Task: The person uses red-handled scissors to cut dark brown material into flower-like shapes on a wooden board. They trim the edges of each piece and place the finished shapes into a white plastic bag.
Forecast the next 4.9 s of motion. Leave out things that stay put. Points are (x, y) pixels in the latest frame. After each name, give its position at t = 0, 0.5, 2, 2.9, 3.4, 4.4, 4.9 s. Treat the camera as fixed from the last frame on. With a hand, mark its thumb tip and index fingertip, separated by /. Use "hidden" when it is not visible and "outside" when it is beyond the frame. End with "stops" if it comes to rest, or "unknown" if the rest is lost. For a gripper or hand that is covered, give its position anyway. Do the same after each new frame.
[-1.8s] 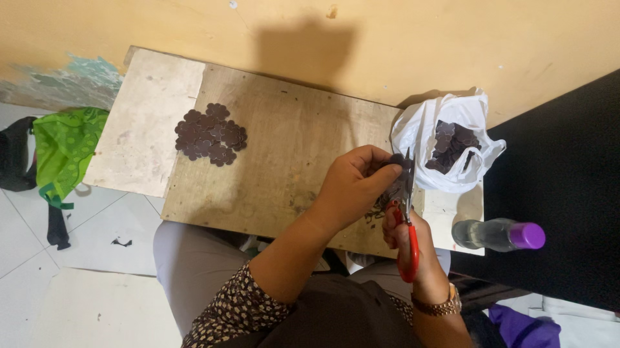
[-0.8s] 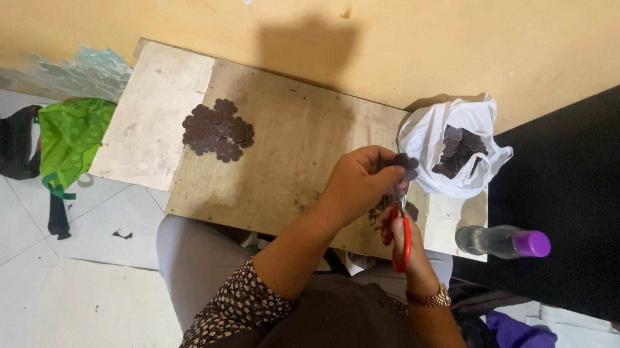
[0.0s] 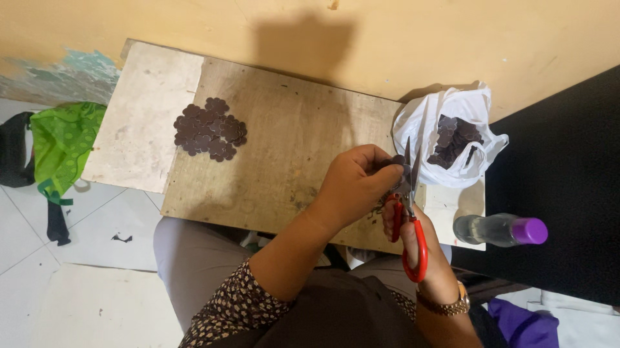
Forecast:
red-handled scissors: (408, 209) (408, 209) (391, 211) (397, 216) (397, 211) (416, 198) (378, 190)
left hand: (399, 170)/(396, 170) (401, 171)/(397, 171) (241, 129)/(212, 127) (362, 202)/(352, 167) (355, 192)/(351, 184) (361, 182)/(361, 165) (317, 198)/(318, 184)
right hand: (410, 224)/(385, 217) (410, 221)/(384, 218) (372, 211)/(378, 214) (382, 208)/(379, 223) (380, 200)/(378, 215) (386, 186)/(400, 187) (365, 188)/(382, 171)

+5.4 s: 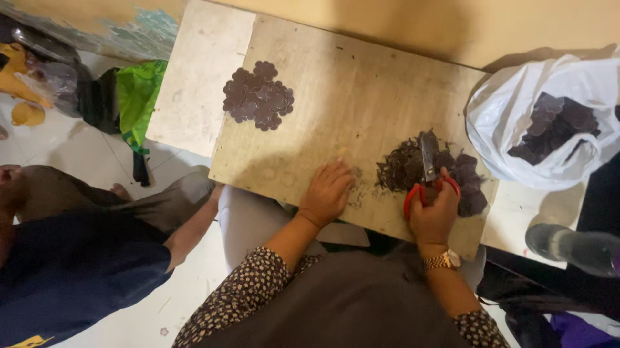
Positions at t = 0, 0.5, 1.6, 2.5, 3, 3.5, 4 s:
red-handled scissors: (430, 181) (417, 189) (409, 200) (413, 192) (415, 189) (409, 188) (401, 189)
left hand: (351, 184)/(356, 172) (340, 196)/(348, 186) (333, 207)/(339, 198) (271, 197)/(283, 184) (263, 206)/(269, 193) (232, 200)/(241, 172) (194, 164)/(214, 119)
right hand: (415, 181)/(438, 170) (406, 194)/(425, 181) (398, 200)/(417, 186) (407, 196)/(423, 185) (407, 195)/(421, 184) (401, 192)/(424, 172) (394, 188)/(415, 170)

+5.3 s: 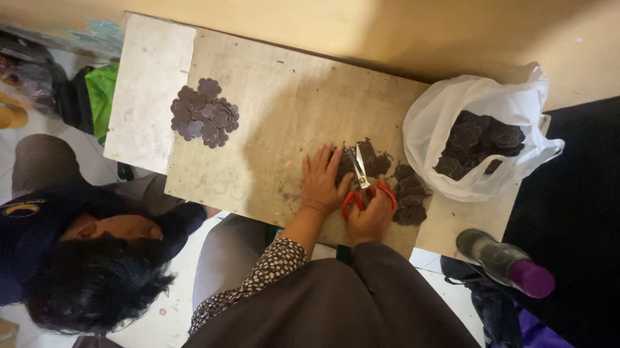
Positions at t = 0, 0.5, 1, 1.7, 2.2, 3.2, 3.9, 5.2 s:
red-handled scissors: (365, 186) (366, 186) (366, 187) (365, 191) (360, 195) (371, 181) (380, 174) (395, 171)
left hand: (353, 168)/(343, 136) (358, 168)/(345, 139) (361, 169)/(348, 140) (353, 178)/(343, 153) (350, 184)/(341, 158) (360, 169)/(348, 144) (374, 169)/(369, 143) (368, 150)/(356, 123)
right hand: (353, 186)/(381, 169) (355, 185)/(382, 167) (354, 188)/(384, 165) (355, 194)/(382, 172) (353, 200)/(372, 182) (364, 188)/(380, 179) (370, 183)/(390, 168) (386, 174)/(407, 163)

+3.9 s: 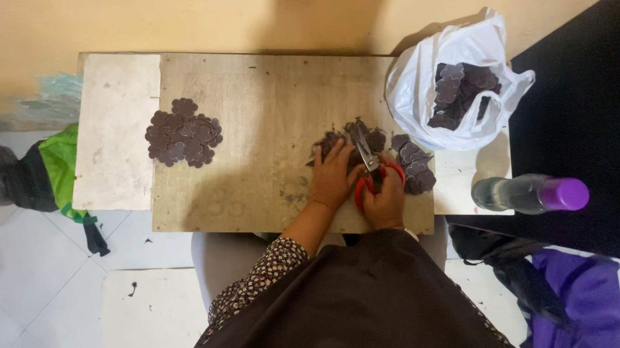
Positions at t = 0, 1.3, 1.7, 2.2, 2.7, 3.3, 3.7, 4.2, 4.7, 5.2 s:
red-handled scissors: (373, 167) (389, 157) (391, 153) (394, 156) (395, 154) (397, 155) (404, 162) (403, 165) (405, 168) (398, 168)
dark brown flower-shaped piece: hidden (342, 142) (342, 142) (342, 142) (342, 142) (347, 145) (357, 154) (356, 160) (339, 156) (334, 139)
left hand: (366, 165)/(353, 141) (356, 144)/(338, 121) (359, 142)/(341, 122) (356, 139)/(337, 120) (358, 140)/(339, 122) (361, 144)/(343, 125) (370, 158)/(356, 140) (368, 165)/(354, 148) (346, 156)/(336, 142) (335, 144)/(336, 135)
right hand: (366, 178)/(381, 158) (380, 162)/(398, 145) (383, 161)/(400, 144) (382, 161)/(403, 144) (385, 162)/(404, 143) (387, 163)/(407, 146) (393, 168)/(413, 149) (389, 169)/(414, 156) (388, 169)/(412, 157) (382, 172)/(398, 161)

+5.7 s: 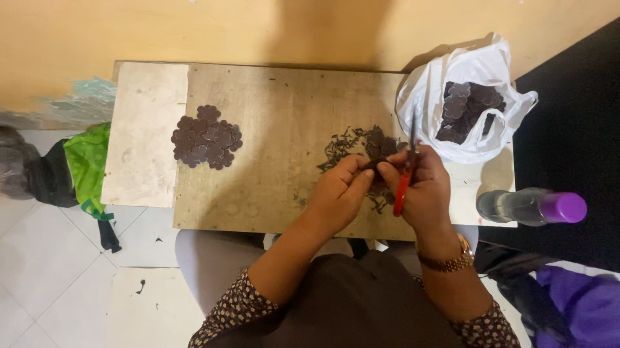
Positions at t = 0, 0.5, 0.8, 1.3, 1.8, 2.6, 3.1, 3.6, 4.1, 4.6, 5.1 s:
red-handled scissors: (409, 162) (433, 164) (417, 178) (405, 205) (404, 203) (400, 200) (395, 201) (394, 203) (392, 203) stops
dark brown flower-shaped piece: (376, 169) (384, 166) (384, 161) (386, 157) (385, 166) (384, 167) (378, 167) (373, 165) (368, 158) (365, 157) (368, 163)
left hand: (369, 174)/(375, 170) (375, 169)/(372, 160) (377, 166)/(379, 159) (384, 162)/(377, 160) (391, 168)/(381, 169) (388, 166)/(379, 173) (382, 167)/(373, 168) (375, 167)/(368, 164) (372, 163)/(365, 163) (367, 159)/(362, 158) (371, 166)/(363, 165)
right hand: (384, 168)/(397, 158) (396, 175)/(409, 165) (392, 194)/(401, 178) (392, 212)/(381, 194) (395, 208)/(383, 192) (394, 204)/(373, 206) (387, 206)/(373, 209) (385, 206)/(377, 216) (383, 206)/(375, 217) (378, 207)/(373, 219) (381, 214)/(370, 215)

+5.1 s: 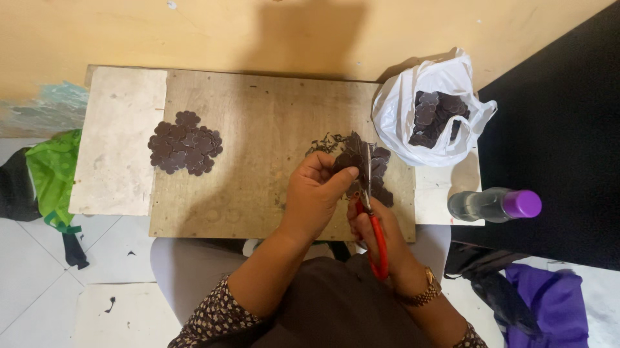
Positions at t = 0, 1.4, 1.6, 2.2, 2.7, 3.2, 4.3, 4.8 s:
red-handled scissors: (368, 207) (361, 213) (358, 212) (359, 212) (357, 215) (358, 216) (364, 216) (367, 215)
dark brown flower-shaped piece: (348, 166) (337, 166) (336, 169) (335, 169) (336, 175) (338, 177) (347, 182) (351, 184)
left hand: (351, 170)/(343, 169) (340, 171)/(336, 170) (339, 175)/(335, 173) (338, 174)/(333, 173) (339, 182)/(332, 179) (340, 183)/(334, 180) (348, 188)/(348, 183) (350, 189)/(349, 186)
right hand: (361, 215)/(351, 218) (352, 219)/(348, 231) (351, 222)/(345, 228) (350, 222)/(348, 230) (350, 226)/(342, 225) (350, 228)/(342, 224) (362, 230)/(345, 225) (364, 231)/(346, 222)

